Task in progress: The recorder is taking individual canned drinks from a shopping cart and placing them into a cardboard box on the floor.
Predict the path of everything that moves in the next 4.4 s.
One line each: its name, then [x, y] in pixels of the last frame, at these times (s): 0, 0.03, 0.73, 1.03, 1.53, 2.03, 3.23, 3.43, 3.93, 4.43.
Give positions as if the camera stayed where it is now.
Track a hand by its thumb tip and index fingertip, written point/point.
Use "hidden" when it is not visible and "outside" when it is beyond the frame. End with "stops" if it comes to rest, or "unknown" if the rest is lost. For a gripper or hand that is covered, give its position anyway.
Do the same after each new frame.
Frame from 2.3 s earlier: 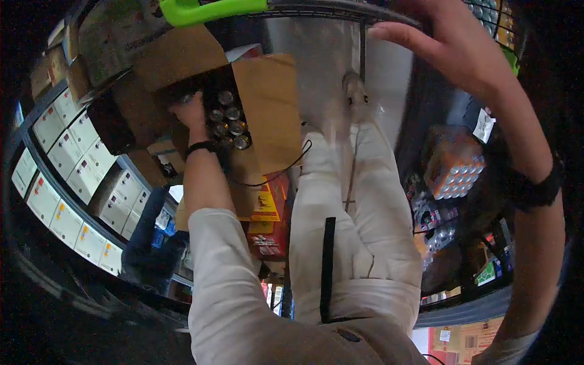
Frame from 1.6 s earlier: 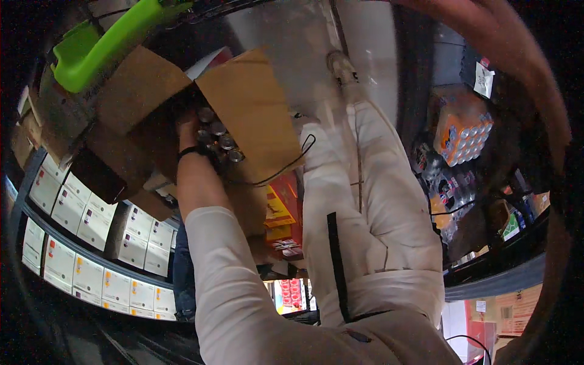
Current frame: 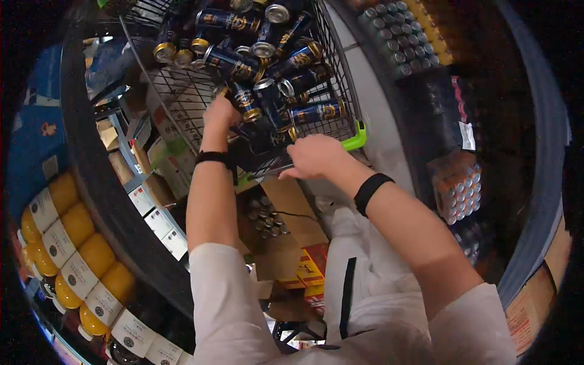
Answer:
wire shopping cart with green corners: [251, 82] [252, 80] [283, 112] [281, 118] [280, 126] [284, 145] [237, 135] [235, 135] [249, 132] [256, 135]
blue and gold drink can: [222, 93] [221, 92] [225, 116] [227, 130] [210, 239] [240, 215] hidden hidden hidden hidden
left hand: [239, 113]/[223, 99] [238, 114]/[222, 100] [238, 128]/[217, 113] [236, 142]/[209, 129] [214, 253]/[210, 250] [245, 212]/[231, 219] [247, 198]/[244, 197] [248, 198]/[246, 196] [250, 196]/[249, 194] [254, 193]/[254, 191]
right hand: [285, 177]/[303, 158] [285, 178]/[303, 159] [290, 167]/[306, 143] [290, 165]/[309, 142] [292, 163]/[308, 140] [290, 161]/[302, 138] [313, 173]/[330, 169] [312, 172]/[330, 168] [314, 170]/[331, 166] [311, 165]/[330, 155]

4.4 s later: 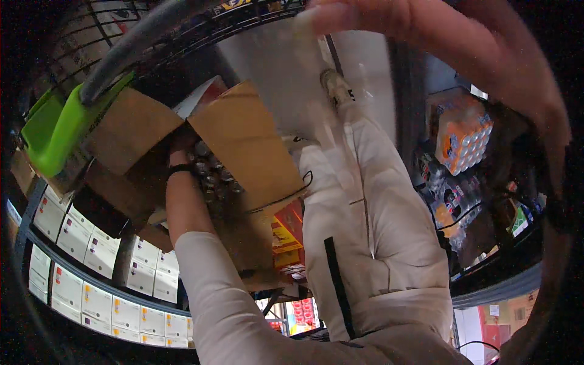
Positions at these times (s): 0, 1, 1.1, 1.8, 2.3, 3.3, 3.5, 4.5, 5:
wire shopping cart with green corners: [182, 23] hidden hidden hidden outside outside outside outside outside
blue and gold drink can: outside outside outside outside hidden [208, 149] hidden hidden hidden
left hand: [187, 139]/[187, 135] [97, 184]/[86, 169] unknown
right hand: [300, 73]/[331, 61] [278, 65]/[325, 22] [289, 61]/[327, 23] [285, 71]/[316, 44] [285, 53]/[326, 13] [317, 20]/outside [304, 26]/[386, 2] [300, 53]/[412, 9] [307, 48]/outside

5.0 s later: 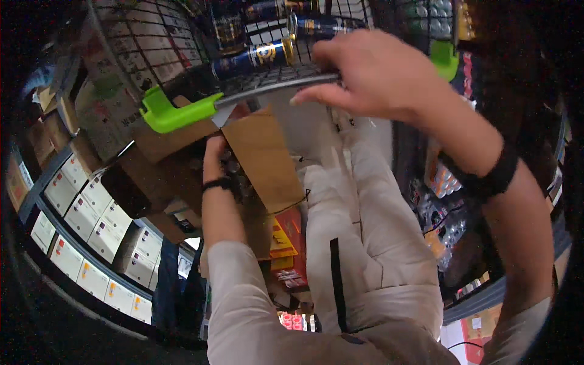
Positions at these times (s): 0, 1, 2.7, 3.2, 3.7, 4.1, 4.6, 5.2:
wire shopping cart with green corners: [274, 36] outside hidden hidden [280, 68] [276, 40] [285, 7] [285, 7]
blue and gold drink can: [228, 25] [218, 25] [222, 152] hidden hidden hidden hidden hidden
blue and gold drink can: [254, 59] [254, 59] [254, 59] [254, 59] [254, 59] [254, 59] [252, 59] [258, 47]
left hand: [223, 142]/[219, 138] [232, 22]/[205, 16] [213, 138]/[210, 141] [223, 130]/[212, 134] [224, 130]/[214, 135] [221, 137]/[214, 143] [228, 154]/[219, 151] [303, 197]/[286, 188]
right hand: [305, 101]/[334, 67] [286, 116]/[315, 87] unknown

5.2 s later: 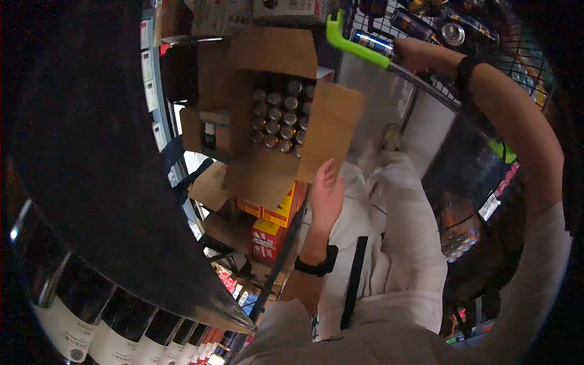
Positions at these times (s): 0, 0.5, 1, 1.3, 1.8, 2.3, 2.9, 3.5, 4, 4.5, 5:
wire shopping cart with green corners: [447, 46] [447, 46] [447, 46] [447, 46] [447, 46] [447, 46] [447, 46] [447, 46] [447, 46] outside outside
blue and gold drink can: [376, 44] [427, 29] [413, 217] [322, 192] [244, 88] hidden hidden hidden hidden hidden hidden
left hand: [341, 178]/[329, 162] [357, 184]/[348, 165] [391, 218]/[368, 182] [333, 179]/[306, 152] [262, 87]/[233, 84] [275, 79]/[268, 73] [289, 73]/[285, 64] [297, 83]/[287, 76] [336, 117]/[334, 104] [433, 83]/[425, 90] [441, 85]/[434, 94]
right hand: [398, 65]/[395, 53] [434, 52]/[433, 33] [450, 193]/[484, 152] [317, 196]/[325, 155] [328, 147]/[332, 127] [331, 138]/[338, 120] [339, 137]/[343, 125] [344, 144]/[344, 132] [482, 192]/[489, 172] outside outside

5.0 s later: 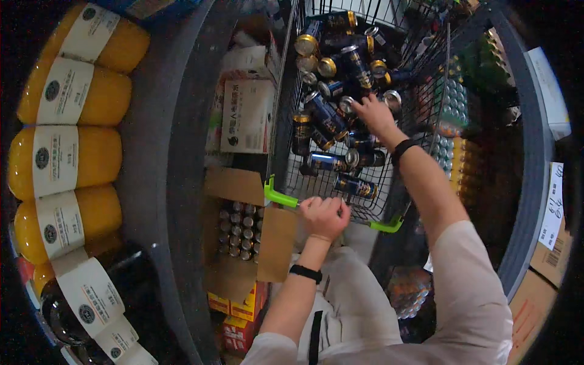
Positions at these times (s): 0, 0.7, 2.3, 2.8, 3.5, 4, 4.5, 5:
wire shopping cart with green corners: [351, 114] [385, 178] [385, 178] [385, 178] [351, 173] [323, 146] [325, 140] [334, 149]
blue and gold drink can: [360, 106] [350, 240] hidden hidden hidden hidden hidden hidden
blue and gold drink can: [365, 159] [365, 159] [365, 159] [365, 159] [365, 159] [365, 159] [358, 159] [338, 176]
left hand: [338, 202]/[334, 210] [341, 254]/[321, 221] [217, 198]/[214, 197] [219, 197]/[216, 195] [235, 207]/[232, 204] [328, 203]/[324, 193] [363, 166]/[360, 157] [365, 178]/[360, 169]
right hand: [361, 115]/[350, 105] [359, 253]/[372, 212] unknown

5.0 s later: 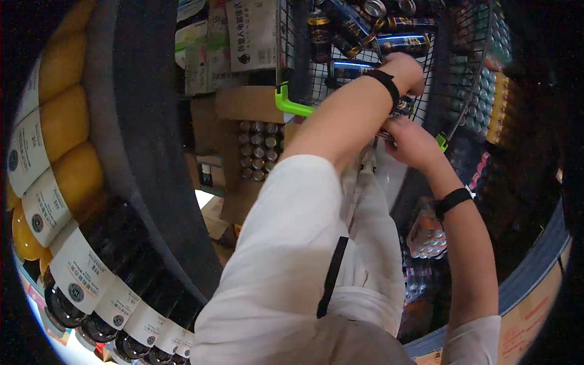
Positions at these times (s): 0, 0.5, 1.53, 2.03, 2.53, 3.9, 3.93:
wire shopping cart with green corners: [374, 59] [408, 72] [418, 72] [418, 74] [418, 74] [419, 86] [419, 87]
blue and gold drink can: [380, 83] [323, 118] [266, 128] [275, 128] [276, 171] hidden hidden
left hand: [412, 91]/[405, 80] [315, 147]/[325, 110] [276, 122]/[263, 128] [286, 126]/[267, 130] [280, 174]/[262, 169] [275, 189]/[271, 188] [277, 190]/[272, 189]
right hand: [390, 143]/[380, 127] [400, 139]/[390, 123] [414, 130]/[408, 105] [413, 128]/[408, 111] [410, 132]/[405, 109] stops

